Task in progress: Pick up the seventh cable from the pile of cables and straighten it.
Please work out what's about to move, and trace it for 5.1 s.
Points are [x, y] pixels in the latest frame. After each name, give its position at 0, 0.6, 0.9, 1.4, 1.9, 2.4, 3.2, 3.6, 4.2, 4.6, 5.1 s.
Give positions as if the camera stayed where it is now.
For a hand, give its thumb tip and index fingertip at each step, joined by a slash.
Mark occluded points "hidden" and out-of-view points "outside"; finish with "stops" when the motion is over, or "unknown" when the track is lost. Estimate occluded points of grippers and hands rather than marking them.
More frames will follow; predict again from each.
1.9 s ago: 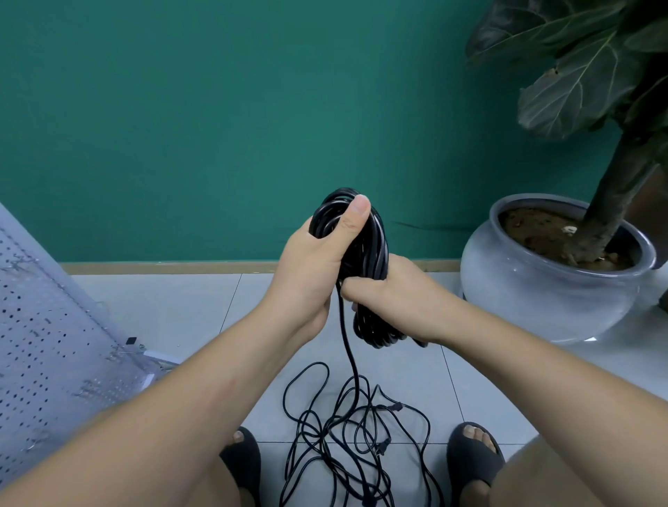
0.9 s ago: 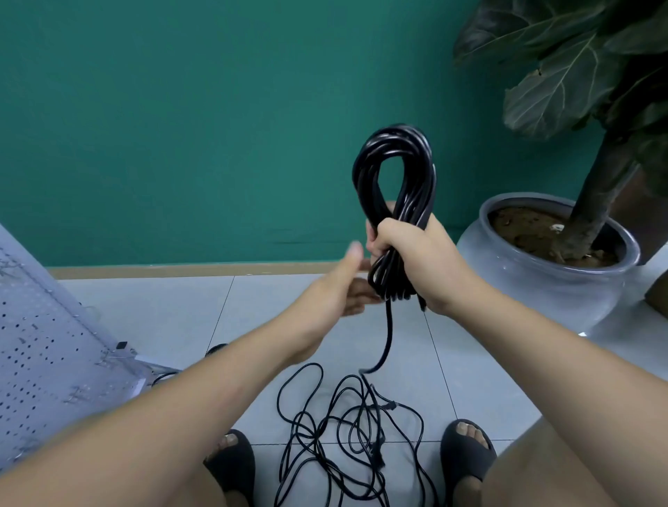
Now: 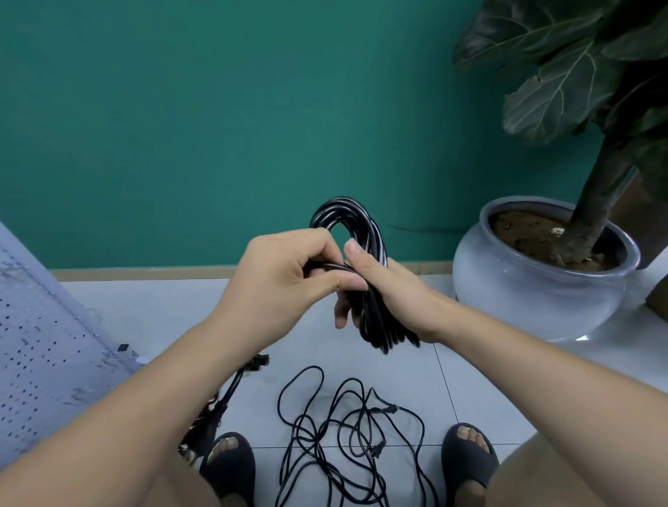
thick black power cable: [363, 270] [347, 331] [338, 336] [390, 265] [374, 293] [314, 319] [354, 284] [346, 302] [336, 266] [328, 267] [327, 291]
left hand: [360, 281]/[334, 282] [346, 290]/[332, 275] [340, 281]/[336, 290] [363, 292]/[375, 313] [382, 322]/[365, 333] [348, 284]/[329, 268] [317, 273]/[324, 248] [311, 282]/[319, 253] [338, 246]/[318, 224] [359, 275]/[332, 208] [338, 270]/[332, 202]
right hand: [341, 241]/[332, 299] [358, 361]/[374, 358] [352, 368]/[374, 345] [391, 291]/[415, 294] [379, 327]/[384, 295] [305, 312]/[347, 328] [365, 237]/[365, 272] [341, 265]/[331, 279] [329, 262]/[333, 226] [329, 270]/[341, 204] [337, 264]/[315, 256]

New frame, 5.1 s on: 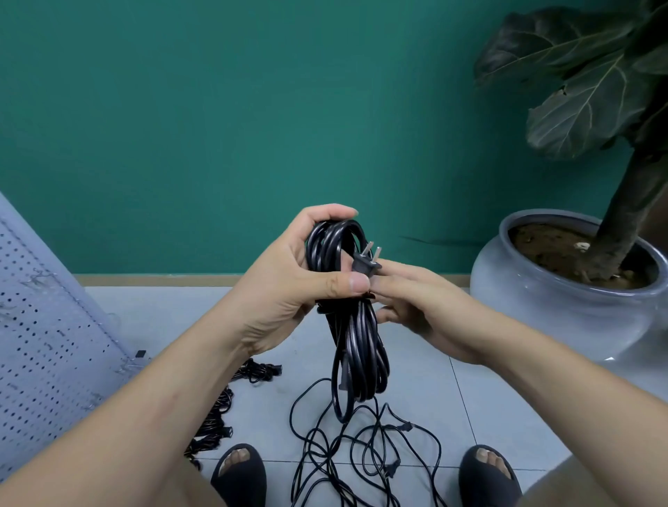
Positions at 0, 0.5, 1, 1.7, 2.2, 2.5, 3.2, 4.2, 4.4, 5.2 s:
thick black power cable: [350, 308] [367, 310] [378, 294] [382, 283] [409, 291] [403, 294] [392, 275] [388, 270] [387, 281] [341, 251]
left hand: [362, 288]/[356, 219] [369, 296]/[355, 213] [367, 279]/[340, 216] [375, 268]/[339, 212] [400, 301]/[369, 219] [395, 302]/[369, 221] [383, 283]/[356, 201] [364, 264]/[378, 242] [365, 279]/[376, 251] [335, 251]/[350, 246]
right hand: [360, 281]/[337, 272] [370, 286]/[358, 287] [380, 271]/[388, 264] [383, 258]/[397, 253] [403, 233]/[417, 260] [391, 233]/[394, 262] [369, 297]/[391, 238] [360, 285]/[387, 236] [357, 295]/[381, 247] [335, 277]/[357, 226]

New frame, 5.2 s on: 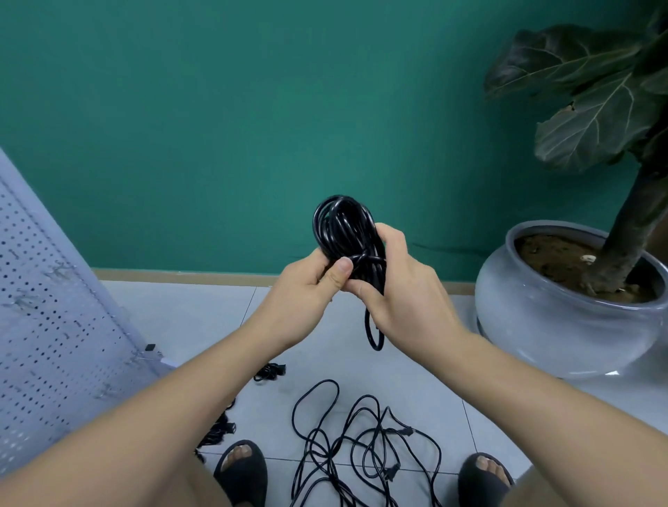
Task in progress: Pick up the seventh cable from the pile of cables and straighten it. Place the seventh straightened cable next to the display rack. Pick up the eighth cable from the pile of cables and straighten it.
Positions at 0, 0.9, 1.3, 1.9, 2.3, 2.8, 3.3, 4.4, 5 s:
thick black power cable: [353, 254] [222, 365] [236, 383] [245, 382] [256, 385] stops
black power cable: [360, 450] [360, 450] [360, 450] [360, 450] [360, 450] [360, 450] [371, 498] [360, 454] [354, 427]
left hand: [347, 254]/[361, 250] [225, 372]/[232, 387] [239, 388]/[241, 395] [248, 388]/[250, 405] [277, 386]/[277, 394] [345, 419]/[345, 422] [357, 432]/[358, 433] [362, 404]/[362, 391] [380, 359]/[384, 344]
right hand: [347, 279]/[369, 231] [233, 379]/[234, 344] [246, 391]/[243, 364] [260, 398]/[260, 376] [303, 387]/[301, 385] [399, 465]/[395, 467] [398, 481]/[389, 469] [403, 405]/[406, 404] [393, 351]/[388, 344]

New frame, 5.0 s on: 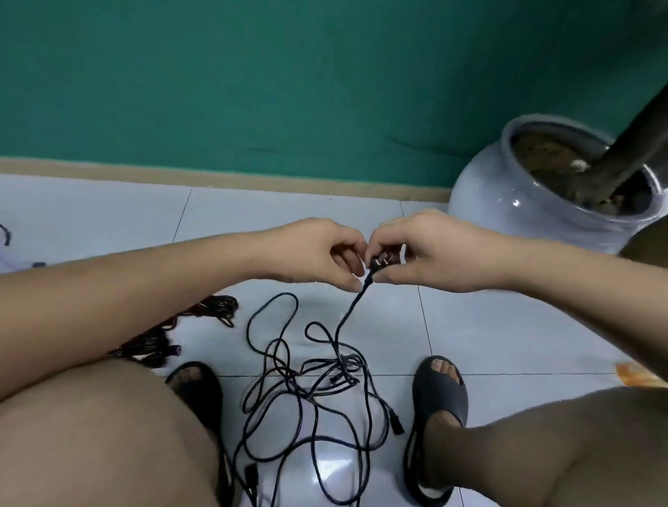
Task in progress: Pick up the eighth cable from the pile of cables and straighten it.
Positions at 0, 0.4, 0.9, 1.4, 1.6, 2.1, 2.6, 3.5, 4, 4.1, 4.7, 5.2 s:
black power cable: [324, 371] [361, 417] [337, 372] [333, 383] [332, 389] [346, 384] [376, 396] [436, 211] [463, 171] [447, 155] [555, 142] [639, 173]
left hand: [359, 287]/[364, 267] [387, 277]/[389, 282] [357, 290]/[359, 283] [350, 351]/[353, 353] [348, 370]/[352, 372] [359, 367]/[367, 337] [378, 317]/[379, 323] [477, 1]/[493, 43] [486, 55]/[464, 72] [474, 55]/[454, 67] [449, 149]/[472, 201] [501, 256]/[498, 278]
right hand: [378, 278]/[372, 269] [420, 208]/[423, 200] [393, 283]/[390, 274] [396, 381]/[396, 379] [400, 398]/[398, 385] [379, 347]/[387, 350] [434, 258]/[444, 275] [640, 7]/[543, 62] [446, 145]/[422, 155] [430, 161]/[398, 180] [557, 4]/[520, 64] [588, 6]/[554, 58]

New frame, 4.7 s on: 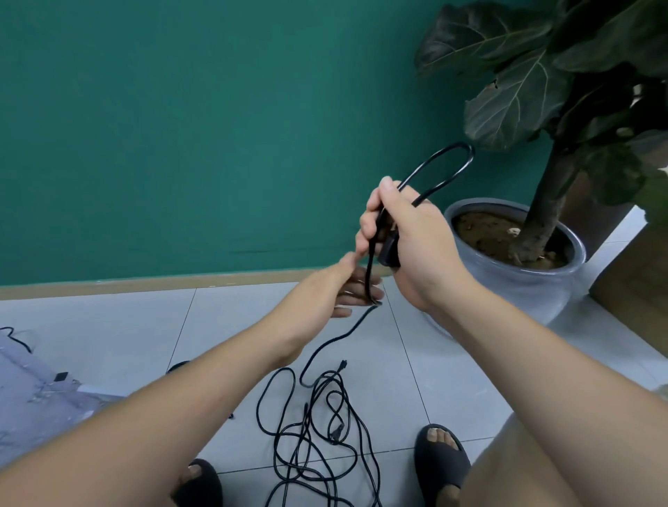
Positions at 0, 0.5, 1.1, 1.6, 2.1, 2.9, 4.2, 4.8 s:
black power cable: [378, 256] [404, 270] [416, 278] [354, 280] [340, 287] [313, 284] [447, 212] [370, 292]
left hand: [354, 255]/[379, 282] [403, 317]/[406, 332] [380, 317]/[364, 334] [341, 240]/[323, 230] [322, 230]/[319, 247] [310, 198]/[301, 206] [402, 365]/[390, 391] [340, 266]/[322, 261]
right hand: [382, 185]/[372, 212] [399, 183]/[391, 207] [382, 216]/[390, 242] [353, 224]/[308, 307] [322, 296]/[313, 328] [297, 303]/[305, 330] [410, 199]/[412, 232] [345, 251]/[343, 316]

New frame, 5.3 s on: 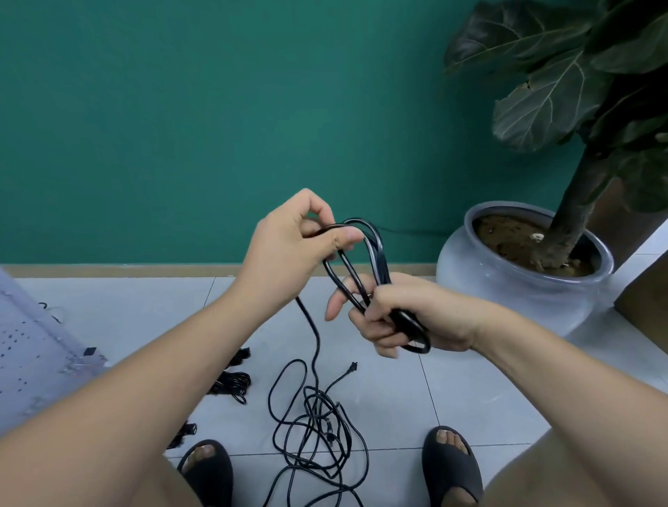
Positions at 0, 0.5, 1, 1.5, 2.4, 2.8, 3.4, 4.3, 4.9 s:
black power cable: [371, 284] [359, 285] [353, 287] [348, 278] [471, 201] [414, 229] [370, 300] [363, 291] [351, 287]
left hand: [359, 230]/[328, 229] [360, 223]/[349, 218] [351, 250]/[352, 235] [357, 215]/[346, 210] [401, 367]/[396, 396] [422, 336]/[402, 352] [367, 272]/[329, 272] [353, 229]/[342, 217] [353, 231]/[339, 220]
right hand: [368, 315]/[333, 320] [334, 316]/[346, 325] [328, 313]/[358, 312] [324, 288]/[341, 328] [437, 192]/[443, 242] [385, 225]/[424, 258] [349, 335]/[386, 323] [350, 319]/[369, 328] [326, 308]/[354, 322]

